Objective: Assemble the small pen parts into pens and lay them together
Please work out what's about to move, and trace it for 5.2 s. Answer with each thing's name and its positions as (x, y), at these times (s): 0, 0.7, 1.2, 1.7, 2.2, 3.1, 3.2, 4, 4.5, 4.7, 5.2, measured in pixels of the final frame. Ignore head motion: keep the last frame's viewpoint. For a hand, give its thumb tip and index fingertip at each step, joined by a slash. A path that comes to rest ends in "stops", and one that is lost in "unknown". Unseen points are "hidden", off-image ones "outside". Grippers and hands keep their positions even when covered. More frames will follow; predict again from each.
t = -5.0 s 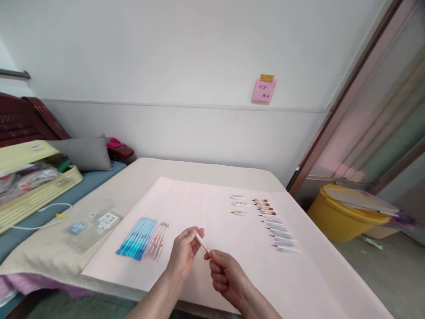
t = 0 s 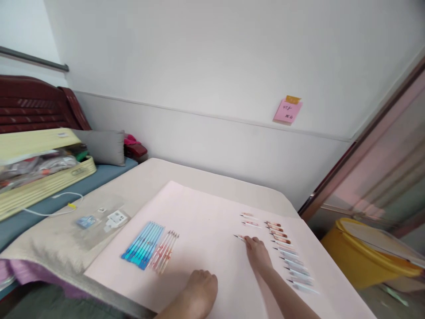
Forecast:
white pen refill section with dark tip: (244, 239) (217, 280) (221, 283) (221, 285) (219, 281) (216, 274) (216, 276) (223, 279) (215, 269) (200, 251) (196, 252)
orange patterned pen barrel: (248, 237) (223, 280) (226, 279) (226, 281) (226, 281) (226, 281) (226, 281) (226, 281) (226, 281) (226, 281) (225, 276)
left hand: (209, 297)/(213, 289) (209, 302)/(213, 297) (215, 281)/(214, 284) (215, 261)/(213, 263) (222, 274)/(220, 278) (197, 248)/(195, 250) (196, 247)/(194, 249) (216, 258)/(214, 263) (212, 256)/(209, 258) (201, 246)/(198, 245) (195, 246)/(192, 247)
right hand: (249, 242)/(245, 239) (232, 292)/(225, 285) (236, 295)/(229, 287) (237, 297)/(230, 294) (228, 283)/(229, 289) (230, 289)/(227, 290) (229, 288)/(226, 292) (231, 287)/(227, 293) (230, 279)/(229, 284) (236, 279)/(232, 277) (231, 286)/(229, 286)

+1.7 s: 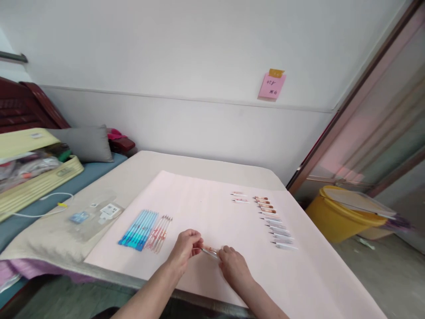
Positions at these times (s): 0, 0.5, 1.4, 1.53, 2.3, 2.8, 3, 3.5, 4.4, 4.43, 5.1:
white pen refill section with dark tip: (211, 253) (208, 251) (205, 245) (204, 246) (208, 247) (202, 240) (188, 228) (185, 229) (197, 237) stops
left hand: (202, 234)/(201, 237) (210, 244)/(208, 247) (187, 226)/(185, 228) (186, 225)/(184, 227) (202, 232)/(202, 236) (200, 231)/(197, 233) (190, 224)/(187, 224) (185, 225)/(182, 226) (198, 229)/(196, 232) stops
right hand: (225, 261)/(220, 259) (216, 251)/(217, 255) (218, 255)/(216, 257) (217, 254)/(214, 258) (216, 253)/(213, 258) (216, 247)/(216, 251) (224, 247)/(221, 246) (219, 253)/(218, 253) (215, 255)/(214, 255) (214, 255)/(214, 255) (216, 253)/(213, 251)

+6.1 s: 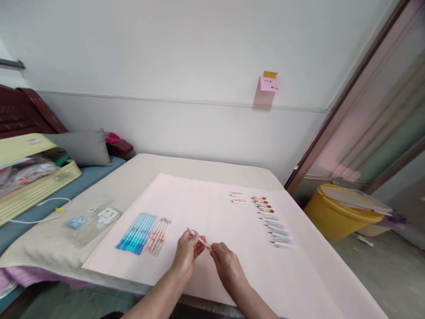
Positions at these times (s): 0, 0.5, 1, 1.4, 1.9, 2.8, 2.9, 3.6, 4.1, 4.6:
right hand: (214, 250)/(211, 255) (213, 254)/(212, 255) (212, 249)/(210, 251) (214, 255)/(212, 253) (214, 256)/(212, 249) (211, 258)/(209, 249) (212, 257)/(208, 252) (210, 251)/(207, 259) (209, 257)/(208, 256) (207, 255)/(207, 258)

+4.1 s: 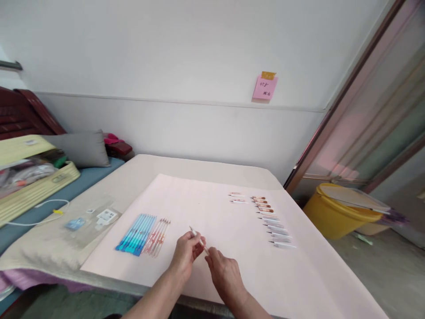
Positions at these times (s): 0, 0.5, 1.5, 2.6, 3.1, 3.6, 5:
white pen refill section with dark tip: (197, 237) (197, 237) (198, 237) (170, 232) (171, 228) (169, 231) (169, 231)
orange patterned pen barrel: (207, 252) (207, 252) (205, 261) hidden hidden (162, 247) (162, 247)
white pen refill section with dark tip: (238, 203) (238, 203) (238, 203) (238, 203) (238, 203) (236, 201) (220, 245)
pink patterned pen barrel: (238, 200) (238, 200) (238, 200) (238, 200) (238, 200) (237, 199) (221, 242)
left hand: (201, 234)/(200, 237) (201, 232)/(200, 235) (201, 232)/(200, 236) (167, 235)/(169, 237) (176, 234)/(176, 237) (201, 248)/(203, 250) (201, 257)/(202, 256)
right hand: (209, 257)/(208, 257) (206, 255)/(207, 258) (209, 250)/(204, 259) (220, 243)/(216, 247) (225, 237)/(221, 239) (242, 208)/(239, 203) (224, 246)/(222, 235)

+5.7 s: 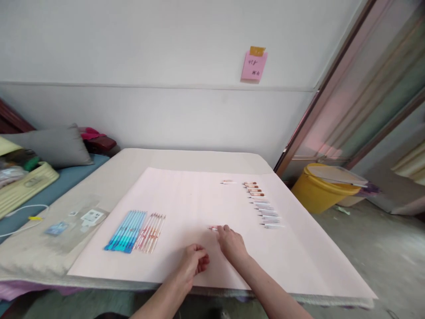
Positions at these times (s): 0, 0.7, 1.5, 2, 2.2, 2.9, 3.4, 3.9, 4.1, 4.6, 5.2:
white pen refill section with dark tip: (215, 231) (220, 231) (202, 238) (202, 241) (201, 241) (200, 241) (198, 238) (199, 237) (199, 237) (192, 235) (181, 229)
pink patterned pen barrel: (216, 228) (217, 225) (217, 225) (217, 225) (217, 225) (217, 225) (217, 225) (217, 225) (217, 225) (216, 226) (206, 233)
left hand: (207, 251)/(205, 250) (203, 243)/(202, 246) (184, 231)/(184, 231) (185, 229)/(186, 230) (187, 228)/(187, 230) (198, 234)/(197, 239) (198, 234)/(196, 237) (201, 236)/(200, 233) (200, 235)/(200, 233) (192, 231)/(191, 232) (182, 227)/(179, 228)
right hand: (221, 235)/(219, 233) (209, 246)/(208, 245) (218, 244)/(216, 245) (216, 246)/(214, 248) (212, 245)/(210, 248) (209, 244)/(208, 248) (209, 245)/(209, 250) (210, 246)/(208, 247) (209, 246)/(208, 247) (223, 233)/(219, 230) (216, 238)/(213, 240)

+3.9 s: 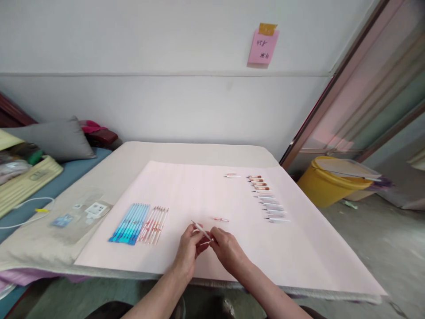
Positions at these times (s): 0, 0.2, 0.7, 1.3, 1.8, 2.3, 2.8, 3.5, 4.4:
white pen refill section with dark tip: (203, 231) (203, 231) (195, 229) (184, 222) (187, 224) (191, 226) stops
pink patterned pen barrel: (220, 219) (220, 219) (220, 220) (210, 227) (205, 231) (207, 232) (209, 231) (206, 234) (206, 233)
left hand: (204, 231)/(203, 227) (204, 230)/(203, 227) (195, 225)/(194, 226) (184, 221)/(182, 222) (189, 222)/(188, 223) (193, 222)/(192, 223) stops
right hand: (213, 240)/(211, 242) (212, 240)/(211, 241) (226, 227)/(223, 224) (219, 232)/(217, 234) (218, 235)/(215, 239) (217, 235)/(213, 237) (214, 235)/(211, 232) (211, 233)/(208, 236) (212, 236)/(207, 236)

